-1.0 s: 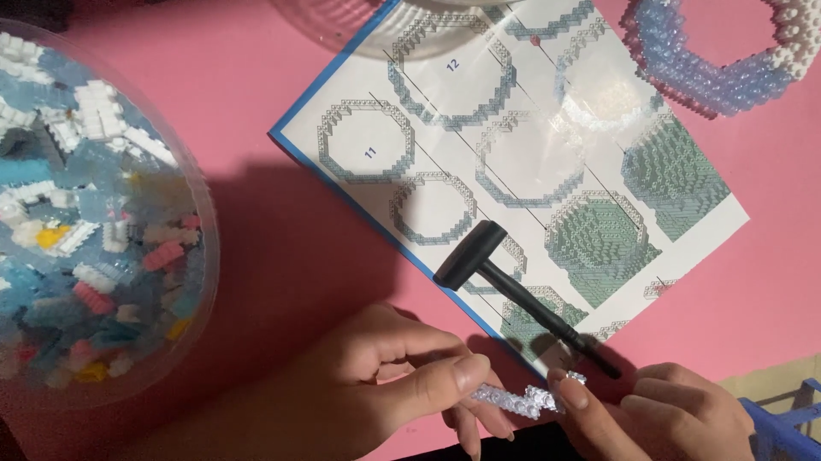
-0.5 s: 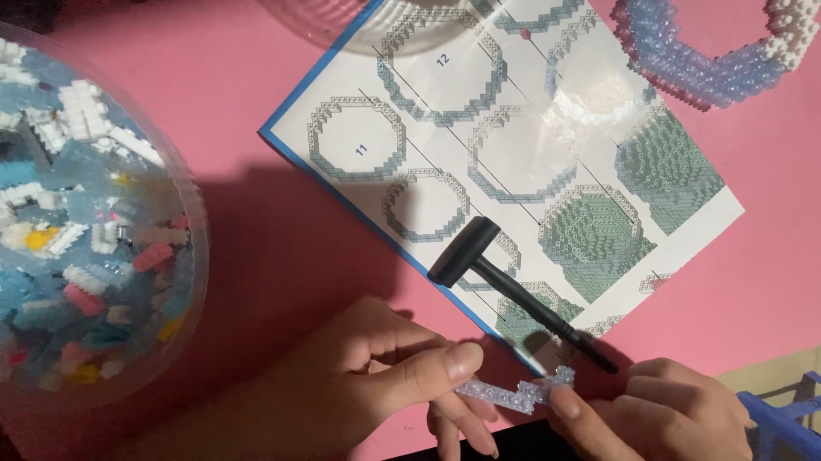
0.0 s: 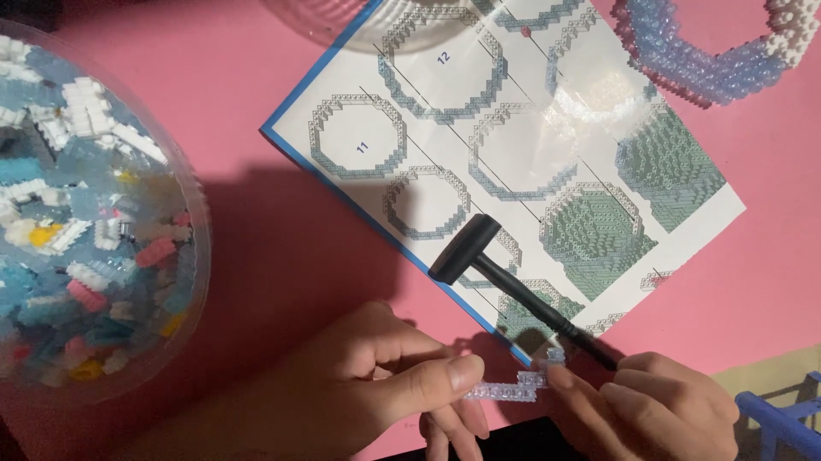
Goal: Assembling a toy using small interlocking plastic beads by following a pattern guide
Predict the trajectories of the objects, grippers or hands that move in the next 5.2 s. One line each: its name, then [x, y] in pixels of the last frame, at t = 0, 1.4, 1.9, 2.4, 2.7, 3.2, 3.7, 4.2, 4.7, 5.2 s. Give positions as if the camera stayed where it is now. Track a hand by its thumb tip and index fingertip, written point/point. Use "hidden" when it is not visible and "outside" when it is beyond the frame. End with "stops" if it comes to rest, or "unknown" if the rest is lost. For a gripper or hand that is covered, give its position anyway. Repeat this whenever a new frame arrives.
translucent blue bead strip: [495, 391] [494, 445] [454, 420] [451, 423] [455, 423] [472, 414] [483, 393] [477, 384] [481, 384] [484, 392]
left hand: [491, 371]/[493, 444] [498, 444]/outside outside/[517, 436] outside/[510, 443] outside/[505, 440] [504, 454]/[499, 437] [502, 429]/[506, 428] [498, 412]/[499, 433] [496, 399]/[502, 427] [501, 407]/[502, 438]
right hand: [553, 353]/[556, 358] [509, 441]/[544, 393] [514, 427]/[539, 393] [505, 430]/[534, 399] [501, 421]/[534, 397] [517, 414]/[558, 372] [518, 399]/[574, 347] [491, 413]/[516, 387] [543, 430]/[563, 390] [540, 424]/[561, 389]

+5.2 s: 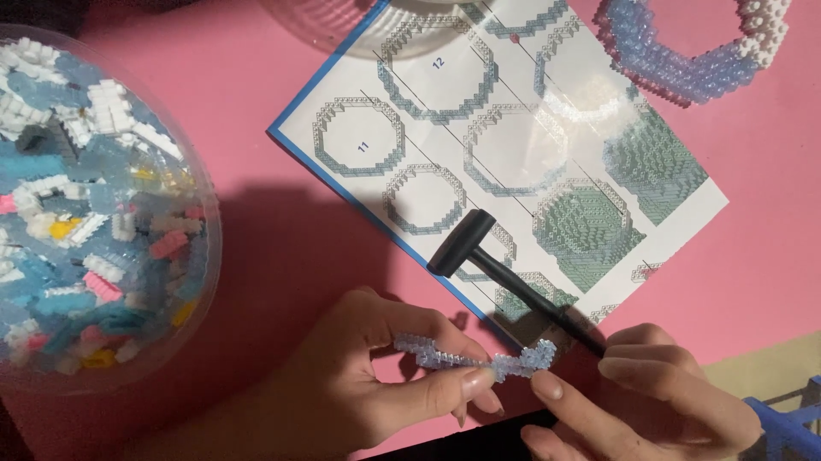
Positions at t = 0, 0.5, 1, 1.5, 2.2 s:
left hand: [490, 375]/[492, 405] [492, 382]/[493, 401] [490, 379]/[488, 395] [490, 380]/[485, 399] [488, 389]/[472, 394]
right hand: [532, 403]/[551, 369] [524, 403]/[542, 358] [527, 403]/[545, 358] [532, 406]/[551, 355] [540, 372]/[571, 342]

